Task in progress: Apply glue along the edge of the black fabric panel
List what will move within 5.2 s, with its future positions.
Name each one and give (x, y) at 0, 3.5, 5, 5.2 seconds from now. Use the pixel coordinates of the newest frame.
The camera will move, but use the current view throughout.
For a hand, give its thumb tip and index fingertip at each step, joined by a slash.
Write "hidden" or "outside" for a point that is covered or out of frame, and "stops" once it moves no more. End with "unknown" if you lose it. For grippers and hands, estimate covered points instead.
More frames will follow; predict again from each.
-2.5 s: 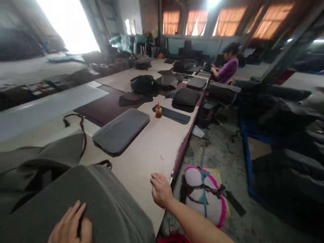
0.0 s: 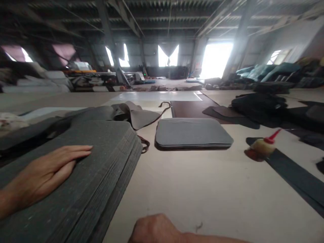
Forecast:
black rounded fabric panel: hidden outside (243, 230) outside
left hand: (75, 163)/(91, 153) (214, 237)/(213, 227) (166, 208)/(159, 187) (196, 224)/(186, 198)
right hand: outside outside (274, 214)/(256, 194) (285, 208)/(269, 190)

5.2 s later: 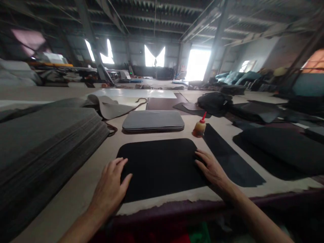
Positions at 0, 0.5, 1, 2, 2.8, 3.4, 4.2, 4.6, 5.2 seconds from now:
glue bottle with red nozzle: (200, 128) (200, 126) (203, 123) (141, 171) (134, 175) (123, 179) (128, 162) (134, 143) (143, 134)
left hand: (132, 173)/(131, 160) (170, 189)/(170, 173) (169, 188)/(170, 172) (178, 192)/(173, 175) (177, 191)/(173, 173) (177, 191)/(171, 177) stops
right hand: (197, 160)/(194, 153) (196, 132)/(202, 129) (197, 129)/(201, 127) (146, 168)/(149, 157) (136, 173)/(140, 164) (125, 177)/(127, 169) (131, 159)/(130, 155) (134, 141)/(133, 137) (142, 132)/(141, 128)

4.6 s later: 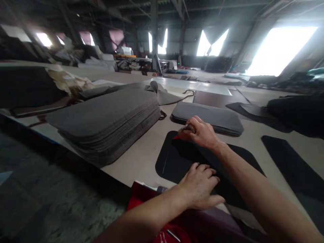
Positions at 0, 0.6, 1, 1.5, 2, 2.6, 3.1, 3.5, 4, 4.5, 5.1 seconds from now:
glue bottle with red nozzle: (186, 132) (195, 126) (227, 133) (232, 134) (187, 136) (185, 131) (186, 124) (198, 125) (227, 131) (273, 145) (309, 180)
left hand: (227, 202)/(220, 180) (226, 202)/(220, 180) (223, 200)/(221, 180) (224, 200)/(221, 181) (227, 201)/(220, 181) (226, 201)/(220, 181) (227, 201)/(220, 181) (224, 201)/(220, 181) (223, 199)/(221, 181) (219, 195)/(220, 180) (218, 194)/(219, 179)
right hand: (186, 131)/(186, 126) (195, 124)/(194, 119) (228, 130)/(229, 126) (233, 131)/(236, 128) (187, 134)/(189, 130) (185, 130)/(185, 127) (187, 123)/(187, 119) (197, 123)/(198, 118) (226, 127)/(227, 124) (273, 140)/(276, 137) (312, 177)/(313, 171)

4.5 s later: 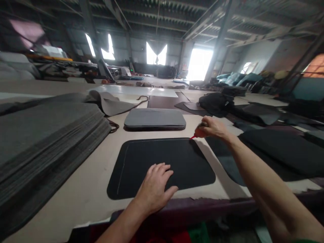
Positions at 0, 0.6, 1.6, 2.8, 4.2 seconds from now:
glue bottle with red nozzle: (201, 130) (218, 148) (212, 140) (235, 173) (142, 171)
left hand: (175, 188)/(174, 173) (175, 187)/(174, 173) (174, 186)/(174, 173) (176, 187)/(173, 176) (102, 188)/(115, 178)
right hand: (200, 127)/(202, 125) (218, 146)/(219, 141) (211, 138)/(213, 134) (236, 170)/(237, 164) (142, 171)/(143, 163)

